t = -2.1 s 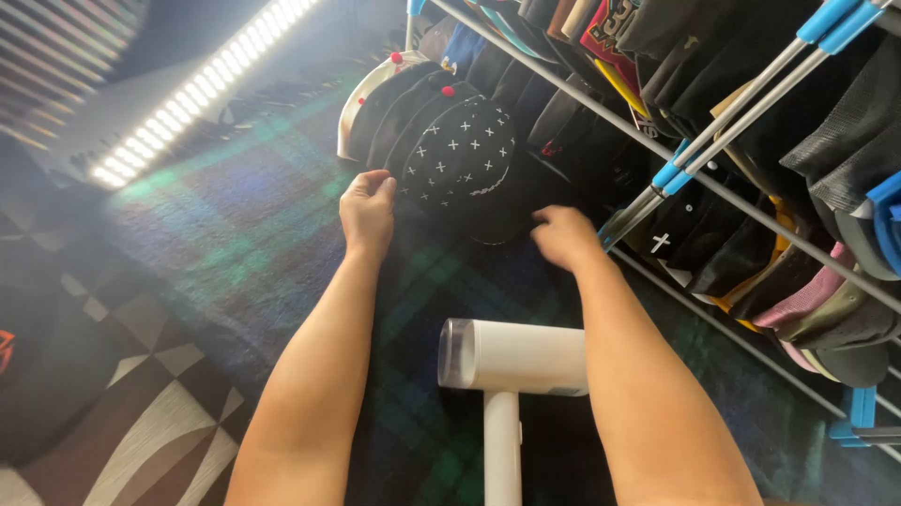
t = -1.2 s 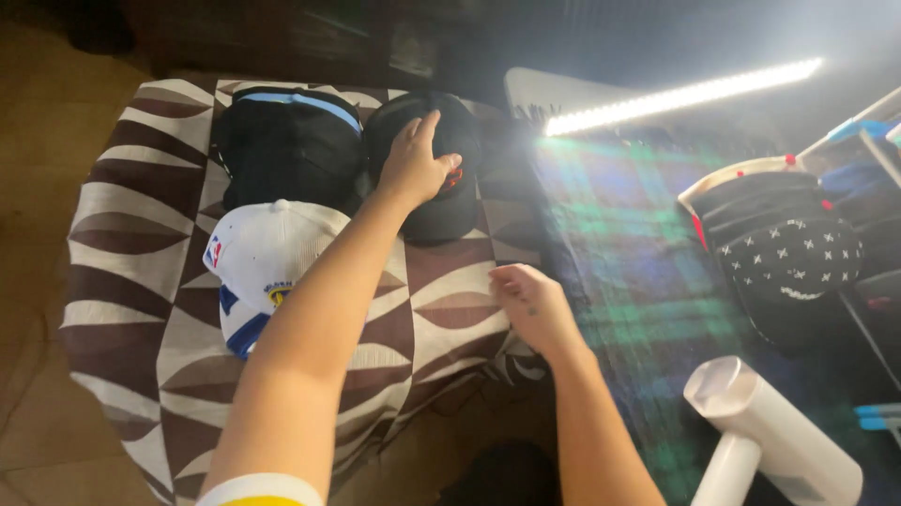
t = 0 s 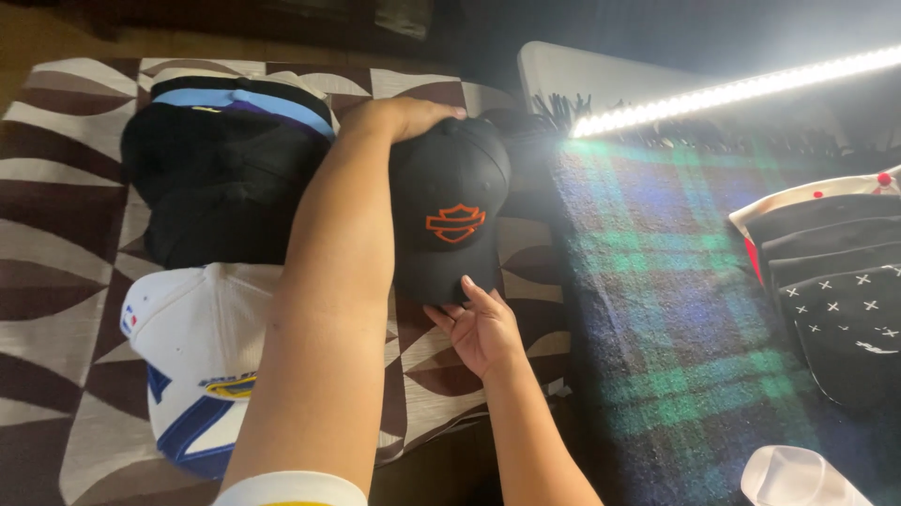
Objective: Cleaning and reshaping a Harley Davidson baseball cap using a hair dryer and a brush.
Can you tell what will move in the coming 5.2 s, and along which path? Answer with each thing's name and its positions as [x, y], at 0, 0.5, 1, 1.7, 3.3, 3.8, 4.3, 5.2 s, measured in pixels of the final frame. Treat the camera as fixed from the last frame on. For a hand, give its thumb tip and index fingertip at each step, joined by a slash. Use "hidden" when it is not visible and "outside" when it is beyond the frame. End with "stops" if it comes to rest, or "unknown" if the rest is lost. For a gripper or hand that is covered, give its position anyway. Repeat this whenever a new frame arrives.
black Harley-Davidson cap with orange logo: [449, 214] [453, 299] [456, 296] [456, 301] outside outside outside outside
small stack of dark grey caps: [472, 126] [497, 208] [492, 199] [492, 199] hidden hidden hidden hidden
left hand: [467, 118]/[434, 136] [490, 166]/[445, 176] [481, 254]/[449, 203] [493, 267]/[462, 205] outside outside outside outside
right hand: [465, 278]/[465, 272] [489, 382]/[493, 412] [474, 276]/[504, 224] [463, 306]/[514, 230] outside unknown

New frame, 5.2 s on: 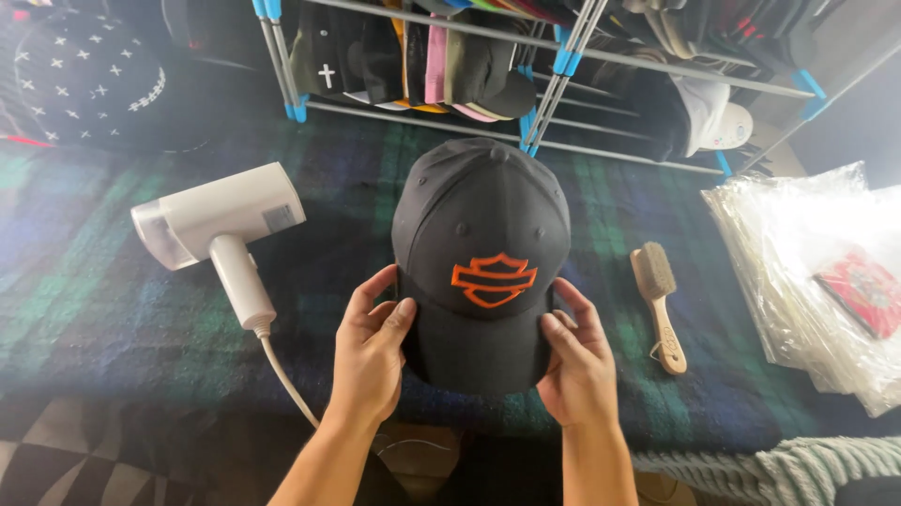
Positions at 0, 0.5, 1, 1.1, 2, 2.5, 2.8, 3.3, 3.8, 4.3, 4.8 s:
black Harley-Davidson cap with orange logo: [480, 264] [479, 265] [480, 267] [480, 263] [478, 256] [477, 268] [475, 268] [471, 267] [475, 254] [479, 259] [463, 284]
wooden bristle brush: [657, 306] [657, 306] [657, 306] [657, 306] [657, 306] [658, 287] [677, 269] [490, 256] [544, 236] [395, 368] [378, 253]
left hand: [408, 300]/[398, 266] [396, 200]/[380, 163] [427, 136]/[454, 183] [425, 132]/[450, 184] [402, 289]/[393, 260] [419, 347]/[391, 303] [408, 343]/[381, 302] [414, 341]/[396, 301] [415, 334]/[400, 298] [413, 340]/[406, 301] [409, 342]/[405, 304]
right hand: [550, 317]/[555, 279] [582, 236]/[591, 200] [578, 167]/[525, 188] [579, 172]/[527, 180] [546, 303]/[550, 277] [643, 304]/[664, 297] [640, 327]/[666, 298] [526, 341]/[529, 312] [543, 344]/[545, 313] [467, 403]/[436, 364] [441, 290]/[442, 289]

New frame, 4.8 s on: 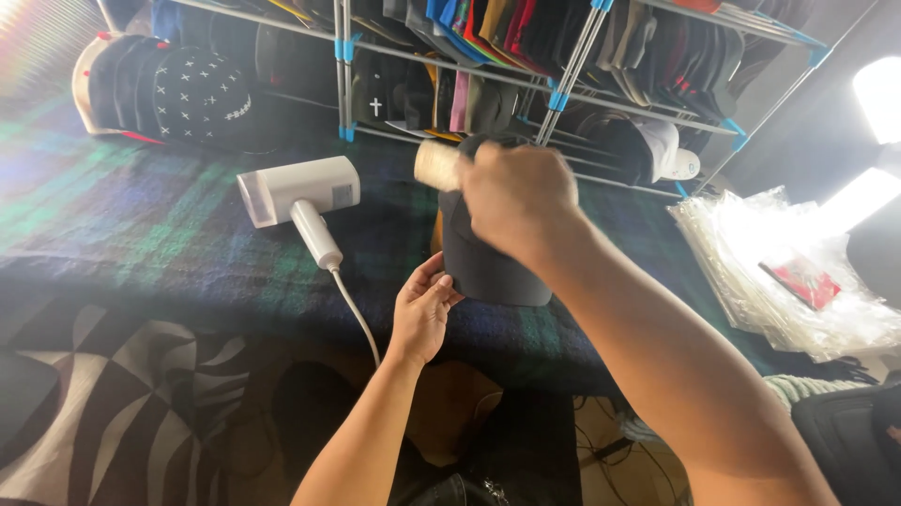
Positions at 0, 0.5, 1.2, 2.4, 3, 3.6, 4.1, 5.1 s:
black Harley-Davidson cap with orange logo: [493, 232] [496, 228] [495, 229] [507, 213] [506, 216] [511, 219] [505, 216] [505, 213]
wooden bristle brush: [450, 170] [456, 150] [446, 155] [573, 175] [588, 157] [583, 190] [610, 167] [475, 269]
left hand: [450, 276]/[446, 250] [451, 276]/[446, 251] [451, 274]/[450, 255] [449, 273]/[449, 254] [444, 275]/[439, 243] [476, 163]/[460, 138] [455, 219]/[440, 199] [441, 258]/[442, 237]
right hand: [491, 199]/[491, 201] [488, 197]/[489, 203] [493, 205]/[482, 192] [596, 227]/[602, 206] [603, 196]/[607, 177] [600, 184]/[592, 173] [617, 170]/[602, 153] [522, 293]/[522, 267]

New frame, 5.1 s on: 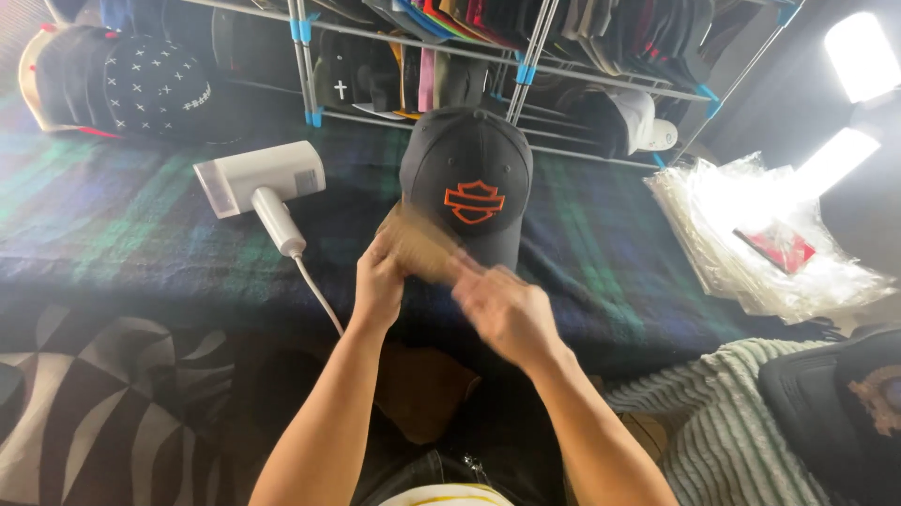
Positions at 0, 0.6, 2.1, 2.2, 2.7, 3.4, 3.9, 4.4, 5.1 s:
wooden bristle brush: [429, 250] [422, 218] [563, 233] [473, 254] [553, 243] [572, 242] [572, 233] [449, 223] [502, 155]
left hand: [404, 242]/[404, 222] [347, 247]/[408, 238] [404, 252]/[419, 254] [406, 251]/[422, 252] [406, 249]/[420, 253] [410, 250]/[423, 254] [407, 251]/[419, 247] [395, 252]/[409, 233] [421, 256]/[427, 256]
right hand: [480, 272]/[478, 245] [445, 254]/[439, 231] [578, 276]/[581, 256] [519, 282]/[513, 265] [573, 281]/[580, 277] [582, 271]/[584, 279] [591, 264]/[595, 273] [471, 259]/[496, 266] [540, 186]/[563, 203]

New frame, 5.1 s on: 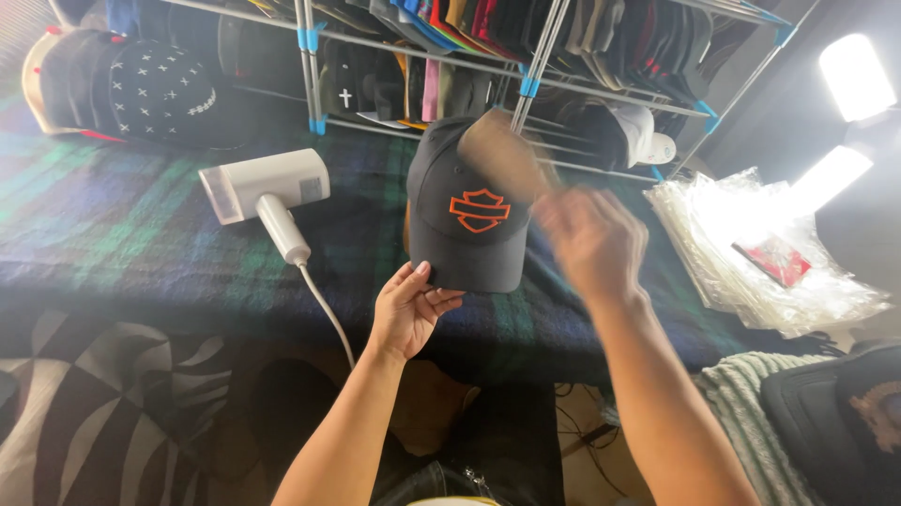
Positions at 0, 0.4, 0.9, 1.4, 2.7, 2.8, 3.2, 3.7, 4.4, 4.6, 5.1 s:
wooden bristle brush: [510, 164] [497, 164] [458, 168] [512, 224] [549, 207] [555, 219] [558, 144] [598, 139] [556, 125] [551, 128] [552, 121]
left hand: [424, 263]/[430, 263] [427, 265]/[431, 265] [427, 263]/[433, 263] [428, 263]/[434, 264] [426, 261]/[427, 263] [426, 261]/[427, 263] [425, 261]/[426, 262] [410, 207]/[385, 192] [436, 115]/[442, 133] stops
right hand: [546, 196]/[569, 214] [530, 197]/[556, 212] [503, 169]/[528, 185] [544, 248]/[558, 249] [559, 235]/[537, 252] [567, 240]/[550, 257] [578, 188]/[565, 206] [578, 162]/[577, 180] [533, 171]/[531, 168] stops

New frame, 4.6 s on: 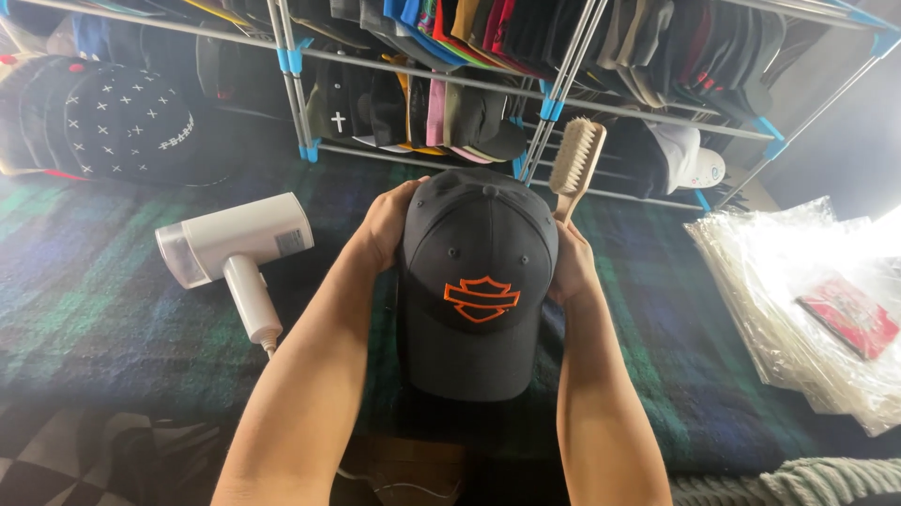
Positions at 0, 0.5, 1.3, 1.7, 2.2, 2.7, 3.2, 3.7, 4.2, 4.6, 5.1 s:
black Harley-Davidson cap with orange logo: [476, 284] [475, 281] [480, 292] [480, 283] [470, 287] [480, 288] [468, 312] [487, 280] [484, 272] stops
wooden bristle brush: [574, 170] [575, 167] [535, 190] [565, 205] [613, 201] [605, 232] [478, 344] [521, 235] [408, 254] [433, 207] [377, 270]
left hand: [430, 174]/[439, 183] [432, 175]/[440, 183] [427, 281]/[407, 234] [410, 332]/[397, 293] [406, 332]/[398, 296] [406, 336]/[400, 301] [479, 424]/[477, 387] [487, 268]/[475, 201] [391, 302]/[362, 261] [415, 250]/[403, 227] [354, 274]/[347, 287]
right hand: [550, 225]/[545, 222] [547, 222]/[543, 223] [576, 214]/[577, 206] [610, 231]/[608, 224] [645, 238]/[639, 225] [620, 269]/[614, 250] [518, 412]/[531, 376] [552, 303]/[557, 281] [544, 298]/[529, 285] stops

